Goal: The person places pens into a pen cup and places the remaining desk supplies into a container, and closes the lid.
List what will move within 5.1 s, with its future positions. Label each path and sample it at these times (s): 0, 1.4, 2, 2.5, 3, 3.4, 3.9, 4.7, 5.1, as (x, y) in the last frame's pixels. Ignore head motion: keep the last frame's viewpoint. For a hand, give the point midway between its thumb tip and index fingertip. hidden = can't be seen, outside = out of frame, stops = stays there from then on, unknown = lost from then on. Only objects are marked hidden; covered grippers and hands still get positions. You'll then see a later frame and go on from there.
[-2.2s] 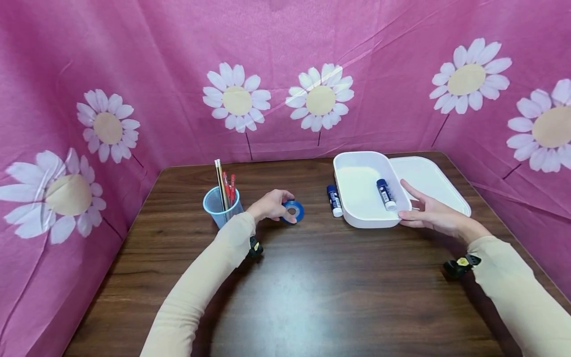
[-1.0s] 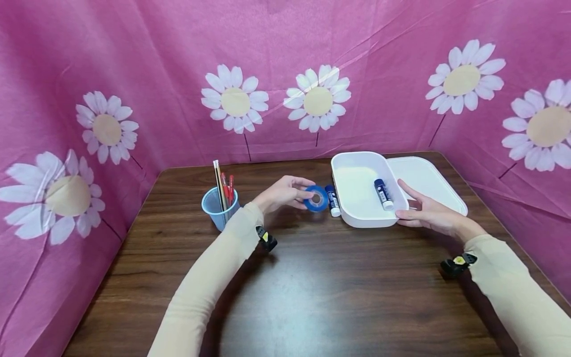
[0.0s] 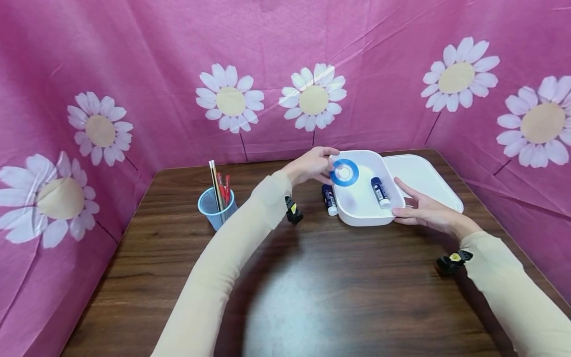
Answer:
blue tape roll: (344, 173) (361, 174) (363, 182) (362, 186) stops
left hand: (343, 160) (366, 165) (365, 175) (366, 172) (372, 170) (365, 162) (333, 166) (332, 185) (333, 190)

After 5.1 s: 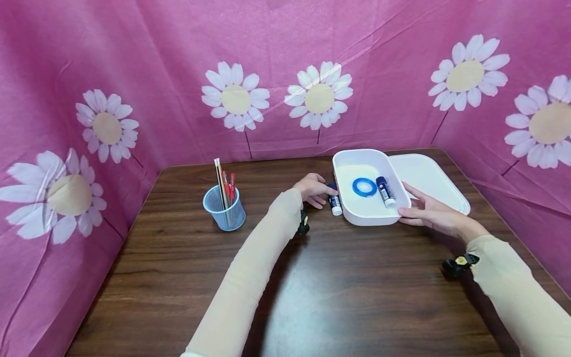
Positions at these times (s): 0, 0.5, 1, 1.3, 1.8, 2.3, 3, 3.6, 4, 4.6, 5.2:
blue and white glue stick: (335, 199) (330, 202) (330, 202) (327, 202) (335, 185) (359, 167) (370, 160) (359, 172) (353, 183) (356, 192) (355, 195)
left hand: (337, 189) (337, 189) (337, 190) (337, 189) (346, 170) (370, 155) (380, 148) (371, 158) (367, 169) (364, 178) (362, 175)

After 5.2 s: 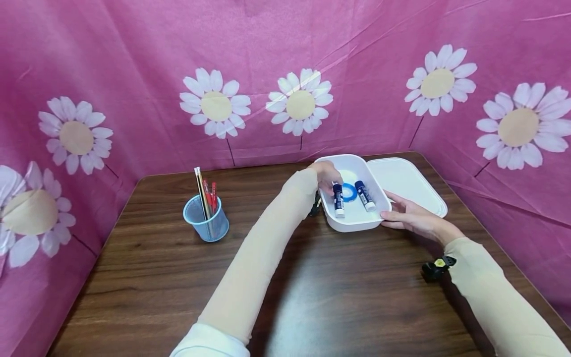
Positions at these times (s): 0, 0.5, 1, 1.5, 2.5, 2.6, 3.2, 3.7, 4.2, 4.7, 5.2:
left hand: (345, 179) (345, 174) (339, 174) (330, 187) stops
right hand: (390, 204) (390, 203) (390, 203) (390, 203) (389, 202) (392, 202) (440, 192) (453, 207) (445, 214) (440, 212) (429, 206)

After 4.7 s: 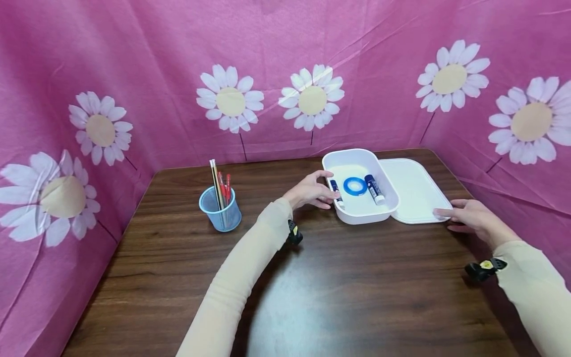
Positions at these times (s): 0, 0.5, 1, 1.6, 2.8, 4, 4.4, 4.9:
white container lid: (412, 190) (414, 181) (414, 179) (421, 177) (401, 148) (360, 162) (359, 173) (360, 179)
left hand: (343, 185) (344, 185) (344, 185) (345, 185) (369, 157) (354, 149) (346, 163) (342, 168)
right hand: (451, 208) (439, 200) (416, 211) (430, 208) (410, 188) (384, 188) (381, 200) (375, 207)

